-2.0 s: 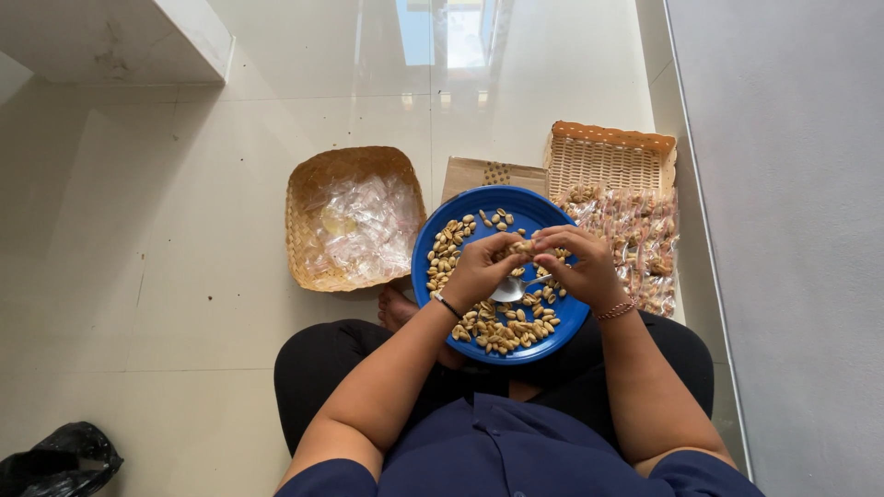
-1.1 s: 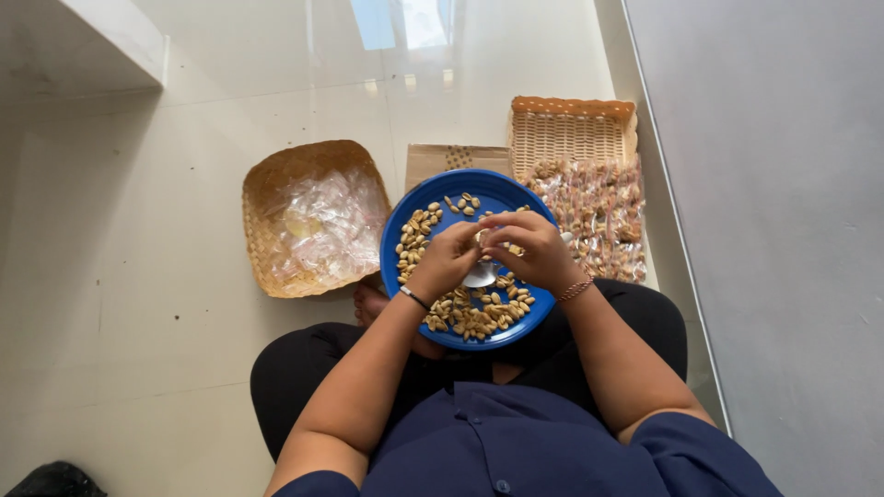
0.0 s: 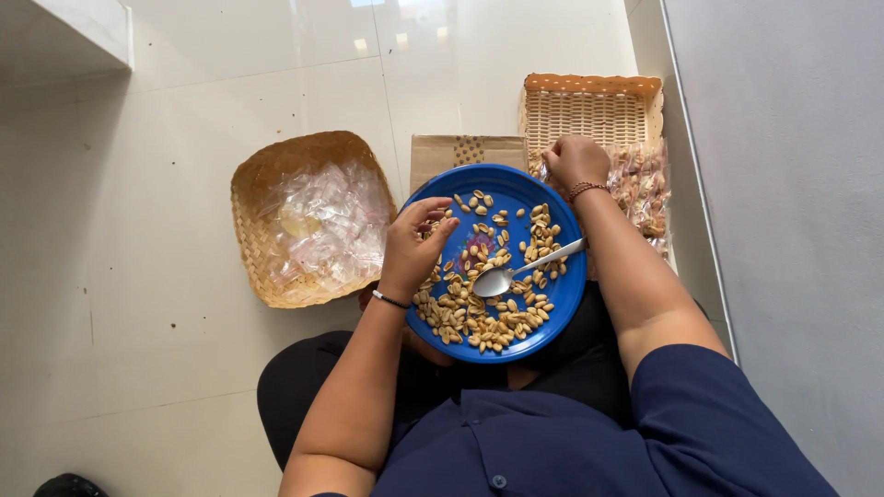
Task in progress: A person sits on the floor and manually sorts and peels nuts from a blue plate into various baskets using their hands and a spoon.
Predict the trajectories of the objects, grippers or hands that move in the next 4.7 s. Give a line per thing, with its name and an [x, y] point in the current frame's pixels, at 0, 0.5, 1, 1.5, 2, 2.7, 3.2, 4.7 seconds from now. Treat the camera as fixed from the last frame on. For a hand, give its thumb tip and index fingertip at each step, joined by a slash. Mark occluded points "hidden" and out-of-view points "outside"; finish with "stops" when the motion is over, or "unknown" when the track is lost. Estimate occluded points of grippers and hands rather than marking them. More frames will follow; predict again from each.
small clear plastic bag: hidden hidden hidden [278, 208] [285, 210] [464, 239] [506, 252] [465, 254]
left hand: [457, 222]/[451, 202] [336, 191]/[327, 179] [320, 231]/[308, 214] [292, 214]/[294, 213] [267, 208]/[280, 200] [446, 236]/[454, 231] [503, 254]/[501, 249] [481, 263]/[473, 245]
right hand: [548, 153]/[556, 159] [551, 156]/[556, 160] [587, 157]/[586, 157] [593, 166]/[591, 166] [600, 169]/[595, 170] [488, 234]/[478, 231] [512, 251]/[522, 242] [464, 290]/[461, 263]

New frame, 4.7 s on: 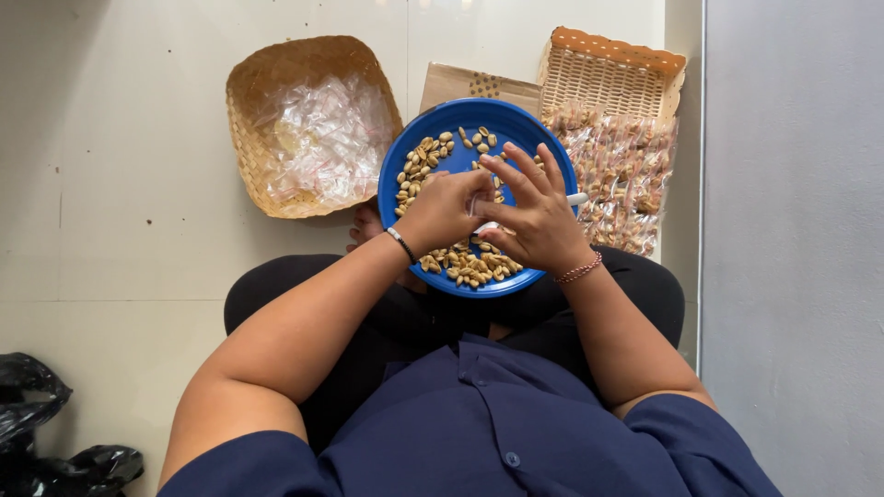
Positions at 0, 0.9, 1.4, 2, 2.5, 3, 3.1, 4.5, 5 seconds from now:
metal spoon: [495, 225] [516, 213] [519, 204] [515, 189] [504, 192] [565, 180] [567, 178] [552, 180] [567, 217]
small clear plastic bag: [479, 204] [428, 159] [428, 158] [429, 182] [464, 186] [471, 186] [472, 186] [482, 187] [461, 177]
left hand: [491, 219]/[486, 199] [454, 166]/[441, 157] [449, 162]/[436, 156] [449, 183]/[439, 178] [482, 188]/[472, 184] [492, 191]/[478, 183] [493, 191]/[480, 182] [486, 187]/[484, 176] [472, 177]/[465, 170]
right hand: [477, 235]/[475, 211] [565, 202]/[583, 186] [581, 172]/[577, 174] [570, 154]/[549, 168] [539, 162]/[524, 175] [647, 147]/[622, 161] [656, 145]/[629, 159] [610, 160]/[589, 178] [602, 178]/[596, 193]

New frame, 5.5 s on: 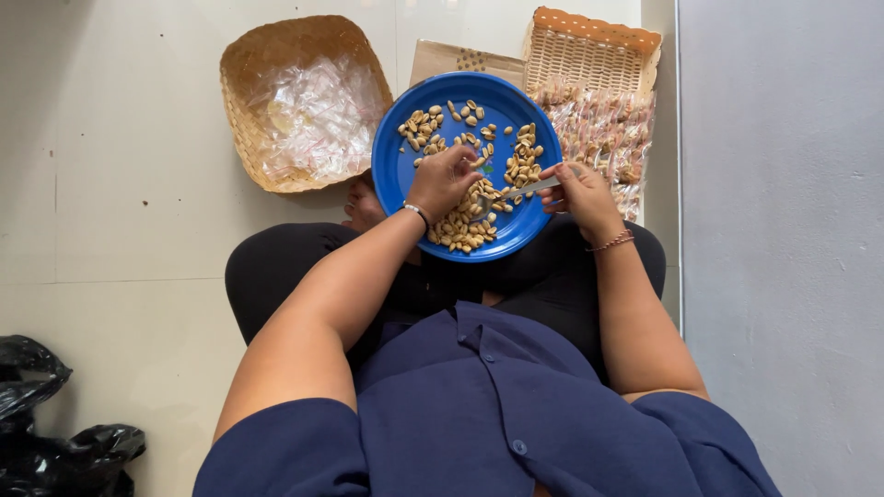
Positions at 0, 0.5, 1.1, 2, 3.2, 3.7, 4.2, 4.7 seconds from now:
metal spoon: [517, 192] [565, 158] [531, 165] [538, 171] [523, 178] [567, 170] stops
left hand: [483, 178]/[475, 161] [483, 170]/[469, 158] [476, 179]/[477, 166] [486, 177]/[480, 159] [490, 163]/[498, 108] [486, 169]/[484, 160] [477, 177]/[481, 165] [468, 183]/[468, 170]
right hand: [561, 161]/[546, 172] [649, 130]/[628, 142] [575, 128]/[561, 146] [562, 147]/[552, 156] [537, 182]/[539, 162] [466, 189]/[472, 172] [485, 174]/[485, 157] [483, 163]/[480, 166]

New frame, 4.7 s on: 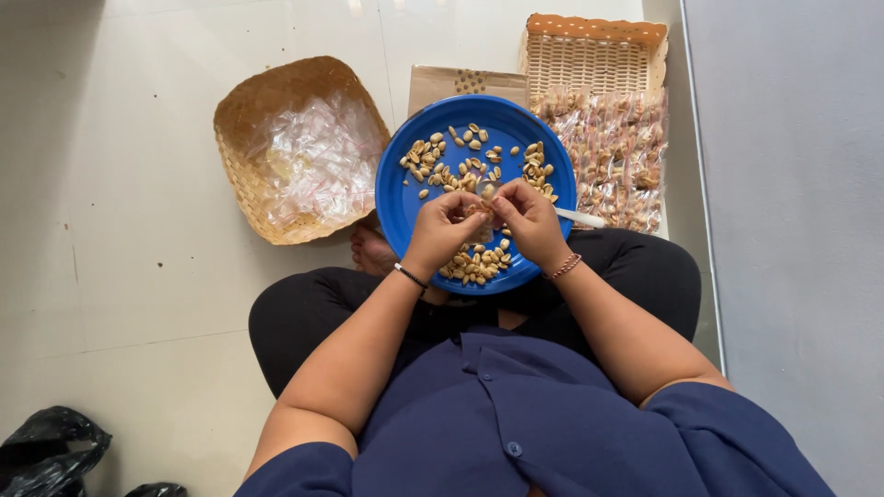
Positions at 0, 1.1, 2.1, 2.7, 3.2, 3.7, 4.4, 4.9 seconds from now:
small clear plastic bag: [485, 214] [485, 213] [492, 199] [488, 202] [490, 209] [567, 91] [533, 95] [532, 95]
left hand: [486, 218]/[484, 206] [484, 204]/[486, 208] [476, 204]/[484, 193] [491, 216]/[492, 197] [490, 224]/[492, 206] [461, 186]/[457, 170] [455, 181]/[451, 168] [454, 183]/[450, 170]
right hand: [496, 198]/[494, 201] [491, 210]/[492, 201] [517, 202]/[504, 167] [500, 207]/[506, 192] [490, 222]/[493, 202] [580, 92]/[589, 77] [528, 97]/[540, 88] [525, 101]/[536, 92]

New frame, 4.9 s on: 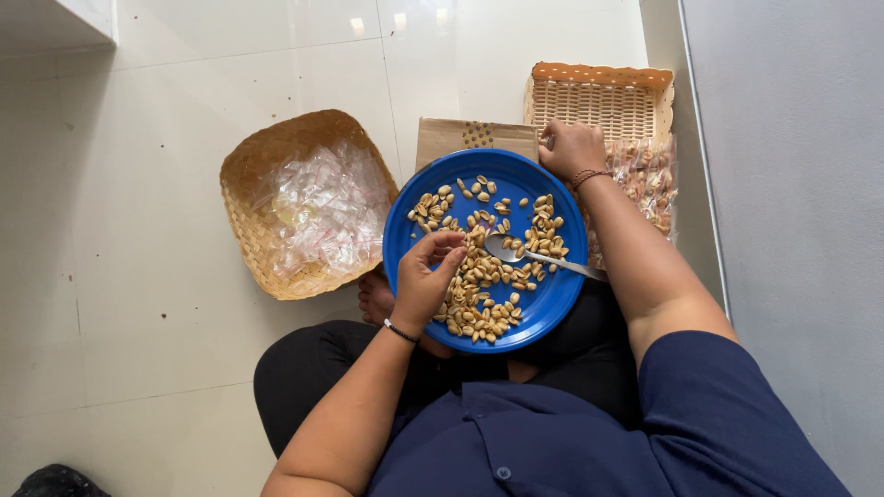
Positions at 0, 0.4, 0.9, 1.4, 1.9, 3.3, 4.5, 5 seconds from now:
small clear plastic bag: [544, 146] [550, 150] [546, 172] [546, 172] [546, 172] [546, 172] hidden hidden
small clear plastic bag: hidden hidden hidden [310, 216] [320, 220] [483, 294] [522, 283] [499, 265]
left hand: [466, 251]/[462, 237] [454, 241]/[450, 231] [295, 213]/[282, 198] [319, 226]/[318, 221] [326, 231]/[330, 231] [474, 299]/[468, 271] [515, 274]/[507, 272] [496, 269]/[500, 270]
right hand: [536, 148]/[547, 139] [542, 158]/[552, 140] [624, 210]/[625, 196] [616, 211]/[614, 202] [701, 193]/[692, 193] [503, 277]/[495, 272] [535, 276]/[533, 274] [497, 281]/[505, 281]

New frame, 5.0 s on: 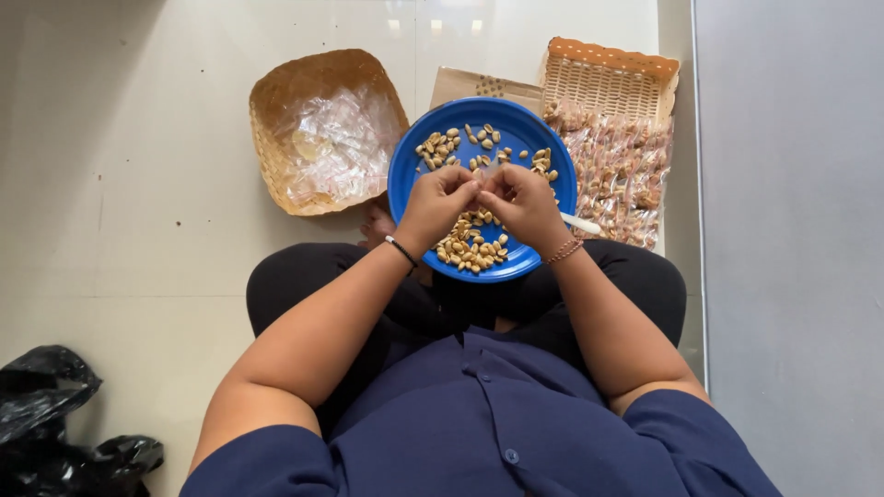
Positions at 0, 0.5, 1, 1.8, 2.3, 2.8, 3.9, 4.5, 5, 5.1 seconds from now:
metal spoon: [568, 218] [568, 218] [568, 218] [568, 218] [568, 218] [568, 218] [540, 189] [509, 202] [508, 203] [529, 193]
small clear plastic bag: [482, 179] [481, 197] [473, 197] [469, 200] [470, 208] [480, 201] [453, 181] stops
left hand: [478, 183]/[482, 186] [469, 202]/[469, 211] [467, 196]/[470, 206] [470, 218]/[471, 186] [489, 234]/[491, 193] [480, 213]/[479, 202] [477, 192]/[469, 178] [483, 187]/[463, 180] [485, 195]/[462, 187] [482, 195]/[459, 187]
right hand: [478, 197]/[486, 197] [490, 196]/[500, 201] [472, 207]/[471, 194] [481, 202]/[473, 202] [485, 197]/[476, 207] [476, 206]/[474, 204] [596, 190]/[586, 182] [550, 185]/[530, 174] [545, 182]/[533, 185] [568, 175]/[556, 178]

